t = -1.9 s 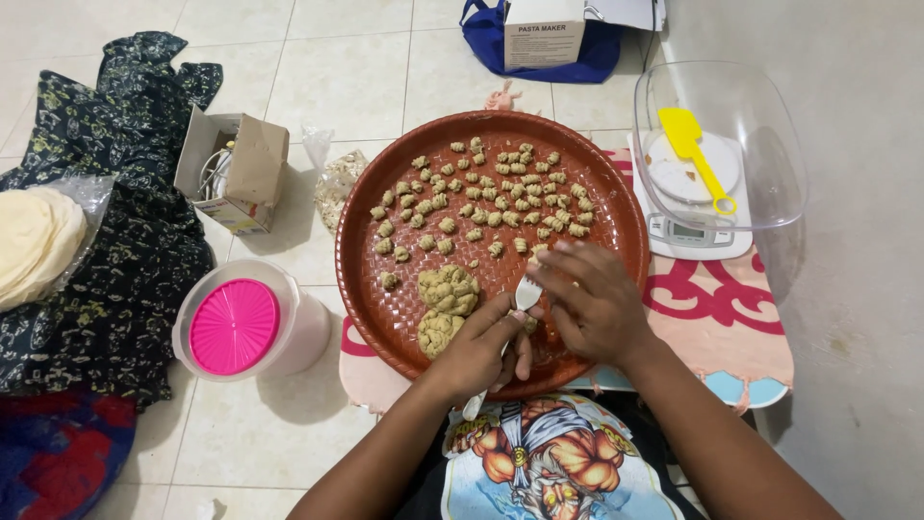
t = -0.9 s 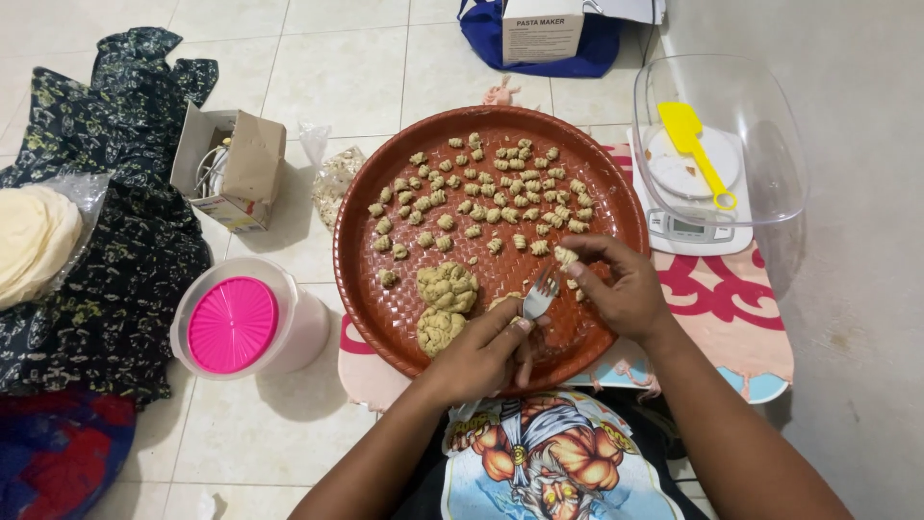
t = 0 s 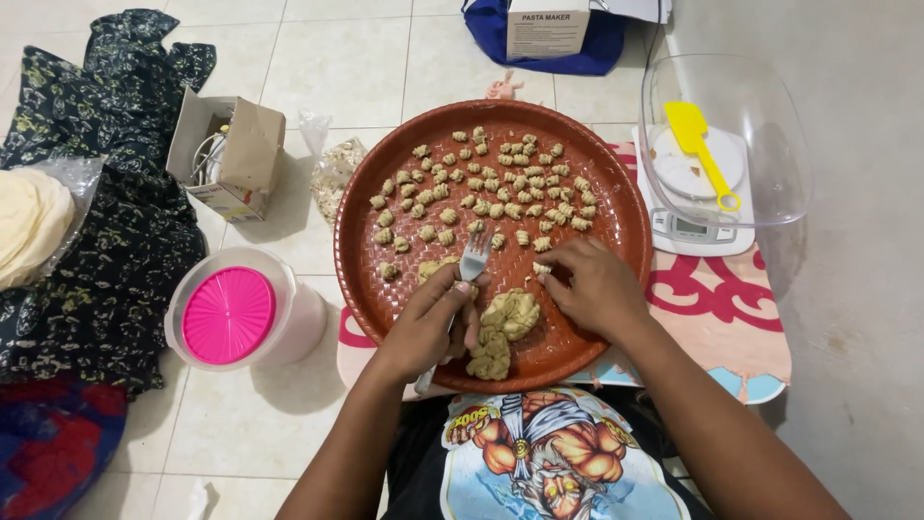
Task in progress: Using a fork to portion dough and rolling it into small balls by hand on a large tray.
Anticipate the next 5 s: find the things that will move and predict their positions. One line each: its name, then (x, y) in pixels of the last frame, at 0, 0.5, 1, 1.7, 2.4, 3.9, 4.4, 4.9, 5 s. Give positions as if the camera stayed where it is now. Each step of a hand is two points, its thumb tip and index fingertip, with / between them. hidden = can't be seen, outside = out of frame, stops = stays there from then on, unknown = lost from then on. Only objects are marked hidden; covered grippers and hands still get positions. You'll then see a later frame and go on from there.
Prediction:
metal fork: (455, 308) (451, 310) (443, 307) (436, 311) (434, 318) (423, 294) (504, 299) (608, 257) (596, 261)
large round dough lump: (513, 312) (513, 312) (513, 312) (513, 312) (513, 312) (557, 287) (557, 309) stops
small ridged dough piece: (541, 269) (527, 259) (519, 269) (499, 155) hidden hidden hidden hidden hidden
left hand: (459, 287)/(484, 281) (456, 287)/(480, 283) (447, 288)/(472, 283) (440, 293)/(463, 288) (438, 295)/(463, 289) (425, 268)/(448, 263) (493, 253)/(499, 250) (474, 356)/(510, 346) (471, 354)/(509, 345)
right hand: (546, 279)/(544, 262) (538, 268)/(534, 257) (529, 280)/(521, 261) (504, 167)/(509, 157) (593, 256)/(580, 251) (552, 310)/(557, 280) (516, 340)/(495, 328) (645, 234)/(637, 225) (639, 233)/(632, 225)

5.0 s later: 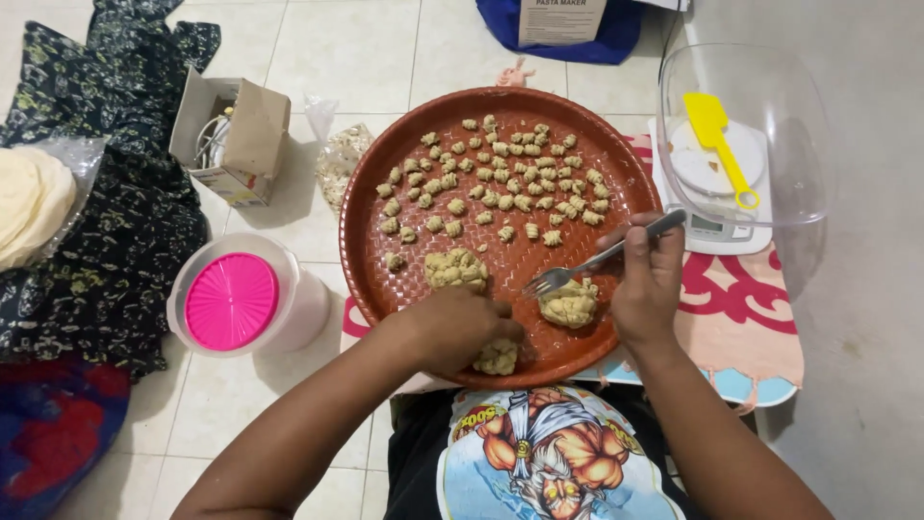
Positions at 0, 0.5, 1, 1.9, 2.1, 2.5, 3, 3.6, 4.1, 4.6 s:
metal fork: (605, 256) (620, 246) (609, 252) (601, 257) (601, 256) (601, 256) (601, 254) (606, 252) (632, 240) (629, 243)
small craggy dough lump: (495, 355) (511, 297) (504, 314) stops
left hand: (475, 346)/(513, 338) (521, 326)/(510, 272) (427, 294)/(433, 284) (387, 262)/(381, 257) (387, 266)/(385, 262) (385, 260)/(387, 259) (384, 259)/(387, 259) (369, 228)/(368, 208) (512, 262)/(514, 260) (501, 236)/(505, 225)
right hand: (650, 228)/(643, 219) (676, 222)/(660, 217) (660, 224)/(644, 221) (647, 223)/(630, 223) (648, 223)/(630, 223) (648, 223)/(629, 222) (647, 221)/(628, 220) (657, 224)/(638, 220) (684, 231)/(671, 216) (684, 233)/(670, 215)

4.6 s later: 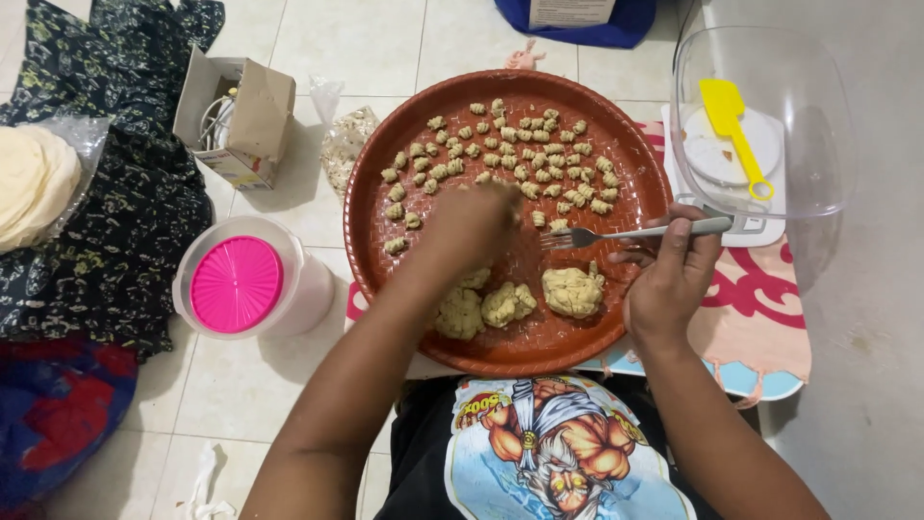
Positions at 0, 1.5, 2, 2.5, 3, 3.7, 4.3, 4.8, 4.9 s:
metal fork: (635, 234) (656, 242) (675, 257) (665, 266) (723, 270) (749, 273) (730, 266) (529, 248) (526, 256)
left hand: (504, 225)/(508, 214) (522, 240)/(524, 239) unknown
right hand: (692, 224)/(678, 206) (717, 235)/(705, 212) (716, 247)/(708, 222) (705, 261)/(697, 232) (762, 265)/(765, 240) (802, 272)/(808, 244) (778, 258)/(779, 229) (542, 254)/(530, 236) (543, 264)/(536, 245)

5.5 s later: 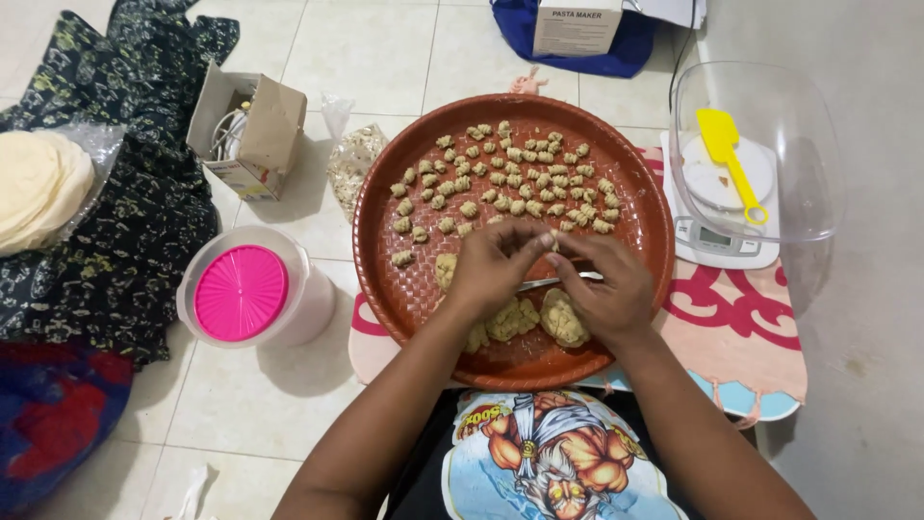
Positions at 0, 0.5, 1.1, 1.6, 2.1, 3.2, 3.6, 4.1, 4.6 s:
right hand: (550, 257)/(560, 235) (569, 248)/(560, 238) (566, 249)/(563, 235) (562, 245)/(562, 235) (581, 252)/(575, 239) (576, 247)/(575, 233) stops

